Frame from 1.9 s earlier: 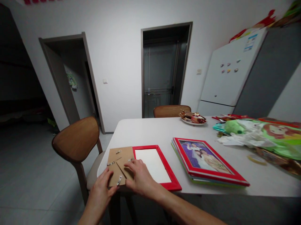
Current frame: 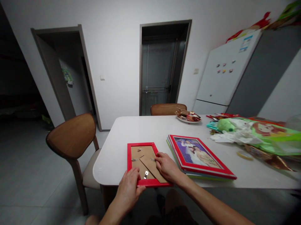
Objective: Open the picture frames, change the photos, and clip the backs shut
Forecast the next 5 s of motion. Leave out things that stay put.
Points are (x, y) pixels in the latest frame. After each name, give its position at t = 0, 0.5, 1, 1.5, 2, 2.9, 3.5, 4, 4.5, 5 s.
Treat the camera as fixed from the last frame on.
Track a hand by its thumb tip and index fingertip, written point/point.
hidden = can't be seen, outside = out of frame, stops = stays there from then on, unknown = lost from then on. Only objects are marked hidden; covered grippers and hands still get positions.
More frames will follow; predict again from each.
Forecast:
red picture frame: (146, 162) (145, 162) (145, 162) (144, 162) (145, 163) (146, 166) (146, 166) (140, 145) (194, 136) (197, 148)
couple photo with white back: hidden hidden hidden hidden hidden hidden hidden hidden (199, 135) (198, 147)
left hand: (142, 187)/(141, 173) (143, 185)/(140, 170) (141, 186)/(140, 169) (140, 187)/(140, 171) (140, 188)/(141, 171) (142, 192)/(141, 175) (143, 196)/(144, 179) (142, 159)/(139, 155) (182, 145)/(168, 135) (188, 164)/(182, 153)
right hand: (156, 161)/(154, 163) (146, 187)/(144, 180) (145, 178)/(143, 179) (143, 176)/(141, 177) (142, 166)/(137, 165) (141, 153)/(140, 153) (143, 145)/(142, 148) (156, 155)/(153, 154) unknown

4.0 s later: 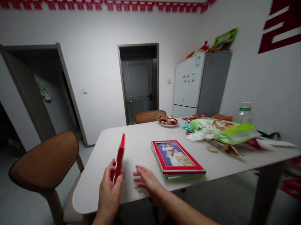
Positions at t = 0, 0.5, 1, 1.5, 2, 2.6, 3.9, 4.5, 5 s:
red picture frame: (120, 159) (164, 143) (173, 152) (138, 147) (125, 145) (122, 145) (127, 160) (132, 194) (135, 179)
brown frame backing board: hidden hidden hidden hidden hidden hidden hidden (133, 193) (135, 179)
couple photo with white back: hidden (164, 142) (173, 151) (138, 146) (125, 144) (122, 144) (129, 158) hidden hidden
stack of frames topped by a purple wedding photo: (174, 156) (174, 156) (174, 156) (139, 162) (127, 159) (120, 146) stops
left hand: (122, 174)/(120, 169) (155, 153)/(145, 144) (167, 169)/(162, 159) (129, 158)/(127, 154) (115, 156)/(112, 154) (127, 149)/(116, 134) (123, 164)/(121, 158) (136, 221)/(146, 203) (147, 200)/(151, 187)

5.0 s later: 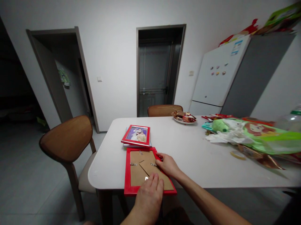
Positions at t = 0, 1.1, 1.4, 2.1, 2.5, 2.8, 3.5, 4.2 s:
left hand: (158, 190)/(163, 180) (144, 202)/(143, 192) (145, 201)/(144, 191) (146, 203)/(144, 192) (146, 203)/(144, 191) (146, 202)/(144, 190) (145, 200)/(144, 188) (143, 195)/(141, 178)
right hand: (158, 160)/(154, 155) (154, 163)/(150, 159) (157, 164)/(153, 164) (136, 159)/(136, 159) (141, 157)/(139, 155) (140, 158)/(139, 153) (151, 185)/(143, 179) (148, 170)/(143, 161)

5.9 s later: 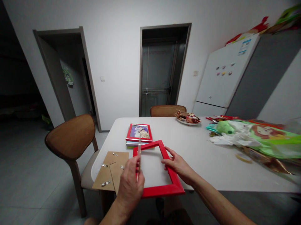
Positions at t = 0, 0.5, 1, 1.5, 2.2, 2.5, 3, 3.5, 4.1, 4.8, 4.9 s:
couple photo with white back: (139, 156) (132, 169) (133, 169) (132, 162) (159, 165) (158, 168) (156, 167) stops
left hand: (138, 172)/(141, 158) (121, 182)/(119, 174) (125, 187)/(127, 175) (127, 177)/(135, 165) (142, 173)/(136, 160) (148, 193)/(150, 178) (148, 191)/(151, 183) stops
right hand: (163, 160)/(164, 147) (170, 165)/(167, 157) (169, 165)/(166, 158) (150, 166)/(146, 158) (167, 157)/(161, 151) (165, 158)/(158, 153) (163, 157)/(159, 154) (161, 161)/(164, 158) (161, 162)/(159, 156) (161, 152)/(160, 147) (161, 152)/(159, 147)

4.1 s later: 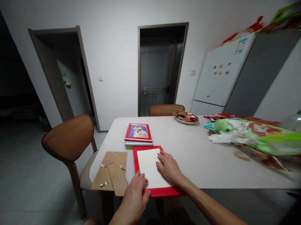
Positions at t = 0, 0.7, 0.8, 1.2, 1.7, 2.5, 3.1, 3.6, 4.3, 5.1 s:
brown frame backing board: (111, 170) (111, 170) (111, 170) (111, 170) (111, 170) (111, 170) (117, 167) (151, 170) stops
left hand: (148, 192)/(150, 183) (146, 192)/(148, 183) (146, 192)/(148, 184) (146, 193)/(148, 185) (146, 193)/(149, 185) (127, 196)/(129, 178) (109, 187)/(111, 172) (148, 193)/(149, 184) (149, 200)/(145, 184) (149, 200)/(145, 189)
right hand: (160, 162)/(158, 156) (161, 152)/(159, 147) (160, 152)/(158, 147) (159, 153)/(157, 146) (160, 156)/(156, 150) (147, 165)/(144, 159) (127, 184)/(121, 168) (169, 186)/(159, 176) (159, 164)/(157, 167) (162, 165)/(159, 169)

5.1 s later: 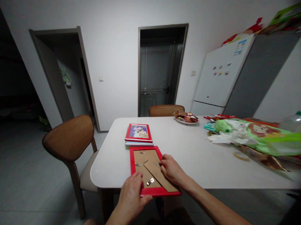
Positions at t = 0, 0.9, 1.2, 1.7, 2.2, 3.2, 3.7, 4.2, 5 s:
red picture frame: (150, 169) (149, 169) (148, 170) (148, 170) (150, 172) (158, 162) (176, 160) (188, 158) (185, 157)
brown frame backing board: (150, 169) (148, 168) (148, 169) (149, 170) (151, 172) (156, 157) hidden hidden hidden
couple photo with white back: hidden hidden hidden hidden hidden hidden (176, 159) (188, 157) (185, 156)
left hand: (149, 199)/(145, 188) (147, 199)/(144, 177) (147, 199)/(145, 180) (147, 201)/(144, 184) (147, 203)/(142, 179) (158, 189)/(155, 173) (169, 169)/(157, 151) (181, 177)/(179, 164) (150, 162)/(145, 155)
right hand: (162, 165)/(159, 168) (143, 172)/(139, 170) (137, 163)/(137, 166) (141, 153)/(141, 155) (144, 150)/(145, 153) (161, 164)/(155, 165) (185, 156)/(187, 151) (195, 151)/(194, 146) (144, 145)/(141, 139)

